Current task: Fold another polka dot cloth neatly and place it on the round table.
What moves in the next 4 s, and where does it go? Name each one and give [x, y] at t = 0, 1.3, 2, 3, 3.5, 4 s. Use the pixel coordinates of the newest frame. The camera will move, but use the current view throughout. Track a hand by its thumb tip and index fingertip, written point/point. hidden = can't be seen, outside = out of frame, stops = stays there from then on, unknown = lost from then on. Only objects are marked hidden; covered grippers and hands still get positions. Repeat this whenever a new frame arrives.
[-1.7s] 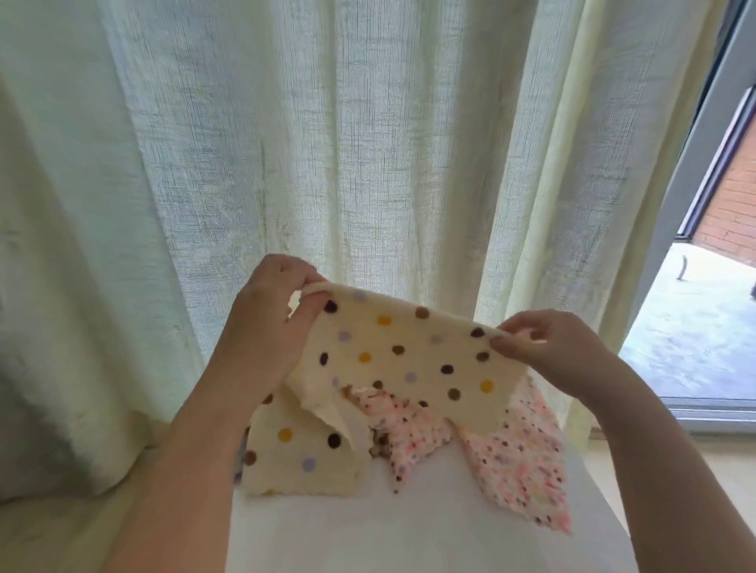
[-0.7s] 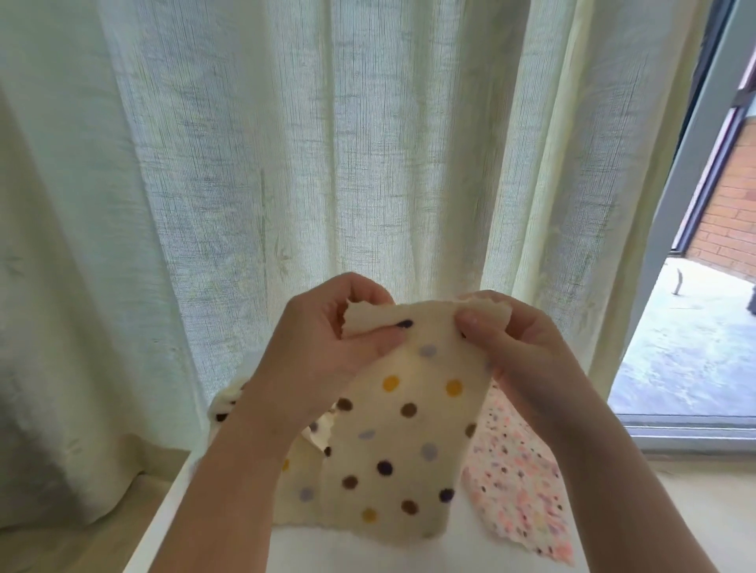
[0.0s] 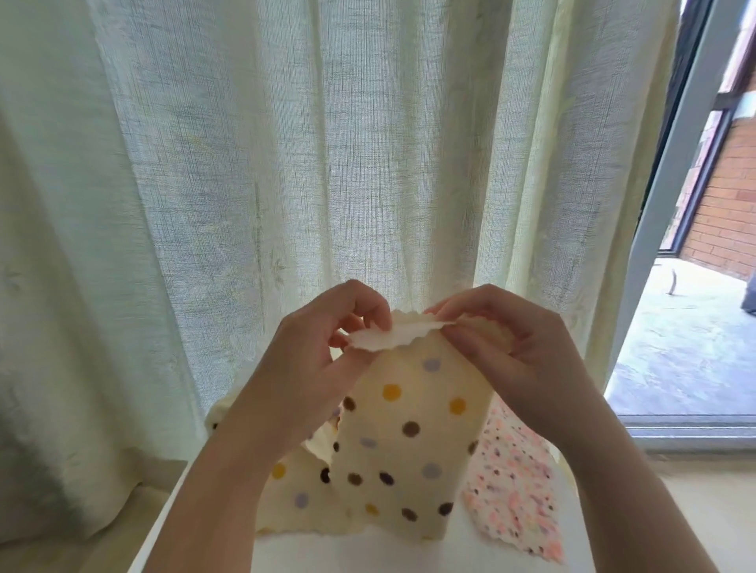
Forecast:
cream polka dot cloth: [408, 425] [416, 404] [396, 411] [379, 400] [403, 401] [374, 415]
left hand: [389, 333]/[393, 331] [369, 317]/[363, 269] [374, 334]/[387, 334] [337, 381]/[322, 388] [419, 416]/[419, 387] [357, 330]/[367, 348]
right hand: [438, 327]/[437, 326] [470, 304]/[488, 277] [442, 327]/[413, 340] [466, 347]/[468, 333] [445, 336]/[428, 311] [404, 373]/[383, 371]

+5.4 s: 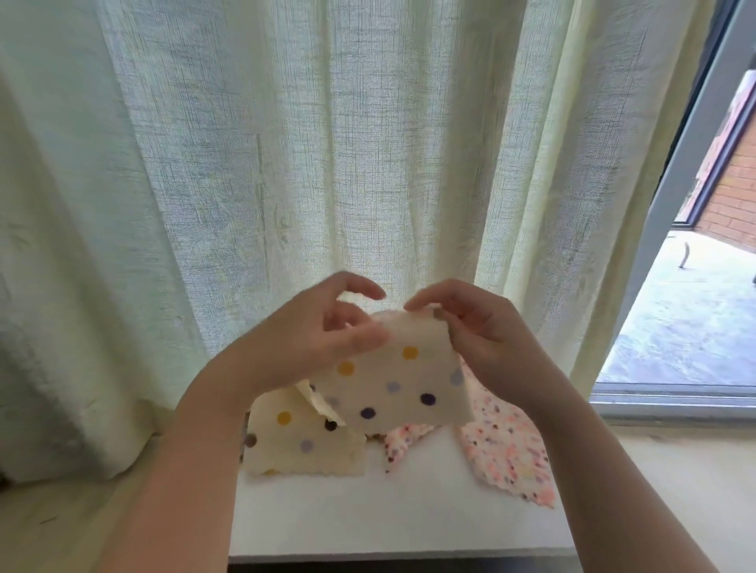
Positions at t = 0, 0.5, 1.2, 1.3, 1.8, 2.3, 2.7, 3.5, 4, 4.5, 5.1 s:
cream polka dot cloth: [392, 372] [369, 324] [418, 373] [416, 376] [396, 340] [416, 323] [398, 328] [393, 362] [401, 223] outside outside
left hand: [395, 332]/[390, 313] [348, 271]/[343, 291] [382, 358]/[379, 342] [380, 370]/[349, 356] [371, 292]/[372, 312] [406, 334]/[399, 317] [370, 321]/[367, 310] [366, 317]/[371, 327] [383, 168]/[390, 189] outside unknown
right hand: [432, 310]/[407, 310] [413, 329]/[424, 280] [433, 318]/[444, 329] [437, 321]/[446, 329] [438, 308]/[417, 308] [441, 300]/[415, 308] [423, 319]/[410, 314] [431, 331]/[415, 332] [430, 196]/[418, 216] outside outside

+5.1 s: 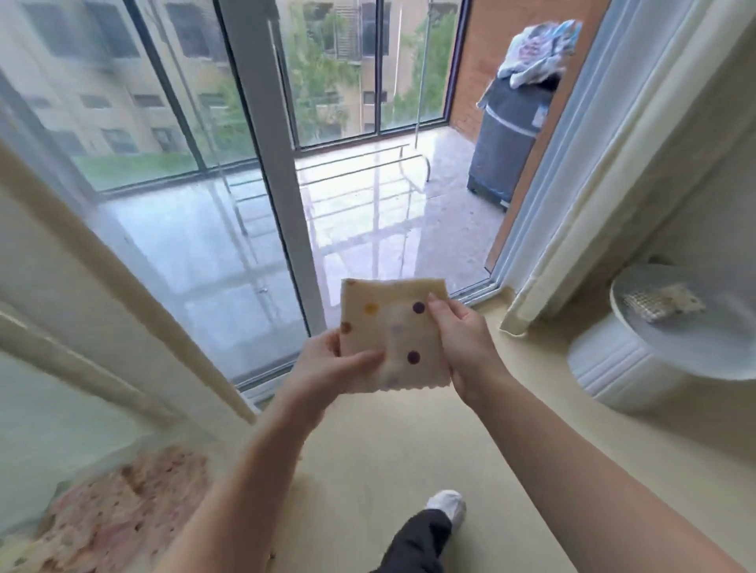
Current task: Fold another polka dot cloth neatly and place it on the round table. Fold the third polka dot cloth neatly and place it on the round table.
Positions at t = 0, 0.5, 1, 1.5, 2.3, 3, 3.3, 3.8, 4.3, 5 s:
cream polka dot cloth: [393, 334] [629, 240] [742, 245] [733, 274] [684, 290] [692, 288] [692, 288] [692, 288] hidden hidden
left hand: [387, 360]/[381, 342] [635, 223]/[618, 233] [723, 236]/[736, 241] [712, 268]/[712, 274] [673, 284]/[671, 290] [744, 267]/[725, 265] outside [718, 332]/[711, 324] [389, 444]/[393, 435] outside
right hand: [426, 294]/[412, 308] [632, 250]/[633, 236] outside/[752, 242] [749, 266]/[755, 267] [694, 284]/[698, 288] [755, 261]/[746, 259] outside [697, 321]/[691, 318] [415, 408]/[406, 410] [126, 521]/[125, 519]

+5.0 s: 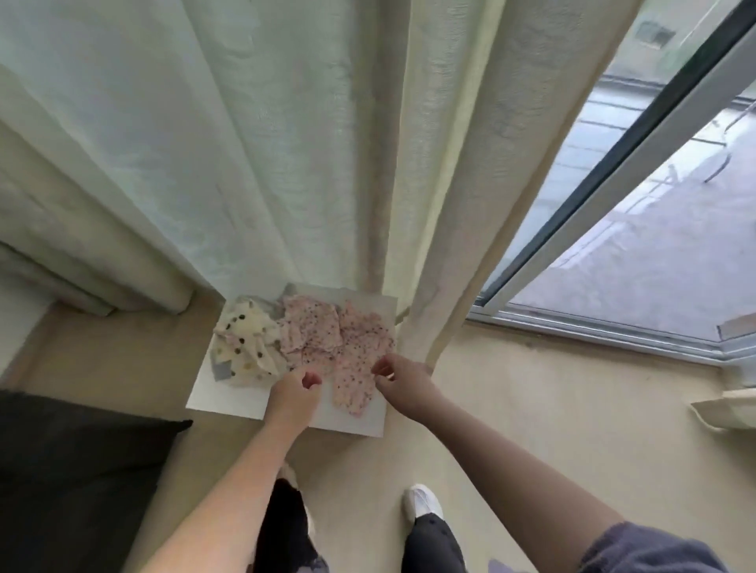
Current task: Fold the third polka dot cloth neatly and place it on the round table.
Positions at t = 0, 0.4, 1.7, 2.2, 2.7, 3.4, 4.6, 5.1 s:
cream polka dot cloth: [254, 348] [258, 343] [281, 354] [281, 365] [280, 376] [270, 362] [265, 362] [283, 365]
left hand: [315, 385]/[321, 386] [255, 339]/[238, 330] [257, 337]/[258, 340] unknown
right hand: [379, 376]/[373, 371] [286, 359]/[285, 355] [314, 336]/[306, 341] [318, 371]/[314, 369] [309, 356]/[304, 367] [294, 371]/[294, 368] [316, 364]/[315, 364] [340, 363]/[340, 359]

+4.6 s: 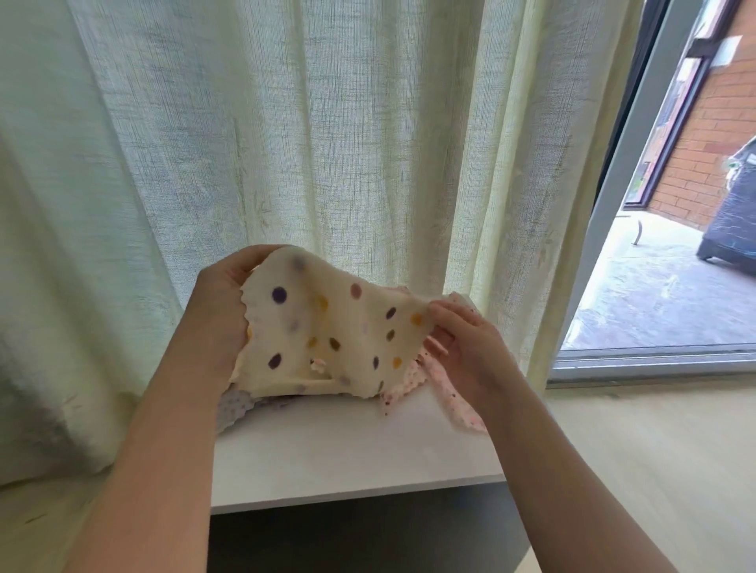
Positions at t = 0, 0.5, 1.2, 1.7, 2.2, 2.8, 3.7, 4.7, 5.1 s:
cream polka dot cloth: [331, 325] [364, 330] [398, 348] [404, 360] [412, 348] [401, 365] [401, 363] [396, 372] [349, 423]
left hand: [284, 263]/[305, 248] [272, 269]/[272, 247] [397, 291]/[387, 267] [373, 264]/[366, 270] [386, 293]/[391, 275] [398, 295]/[386, 295] [371, 275]/[354, 266] [404, 329]/[400, 324] [387, 378]/[400, 395]
right hand: [424, 311]/[425, 307] [470, 288]/[471, 271] [399, 300]/[410, 315] [445, 275]/[429, 288] [450, 258]/[435, 267] [418, 305]/[405, 261] [436, 293]/[485, 299] [468, 350]/[479, 339] [390, 397]/[382, 366]

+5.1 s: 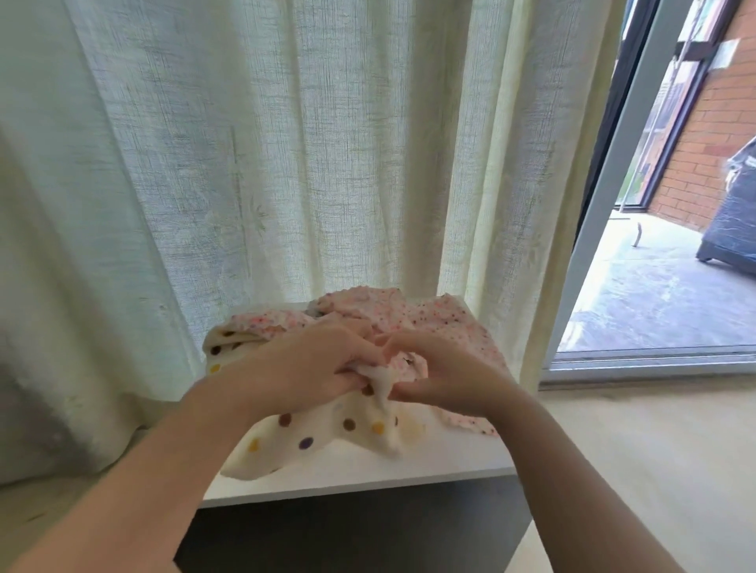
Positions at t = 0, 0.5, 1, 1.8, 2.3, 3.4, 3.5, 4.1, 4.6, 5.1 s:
cream polka dot cloth: [337, 419] [330, 426] [362, 433] [345, 431] [343, 425] [371, 421] [371, 433] [368, 443] [398, 415] [376, 363]
left hand: [373, 376]/[385, 392] [351, 390]/[349, 394] [301, 406]/[285, 404] [280, 404]/[275, 396] [283, 403]/[266, 396] [257, 372]/[266, 388] [270, 378]/[265, 385] [362, 495]/[347, 407] [380, 414]/[382, 416] [369, 299]/[383, 313]
right hand: [377, 394]/[370, 365] [371, 397]/[377, 388] [416, 374]/[418, 375] [403, 404]/[392, 371] [407, 395]/[411, 395] [458, 367]/[452, 366] [460, 368]/[465, 357] [413, 495]/[398, 409] [445, 331]/[448, 314] [421, 302]/[402, 312]

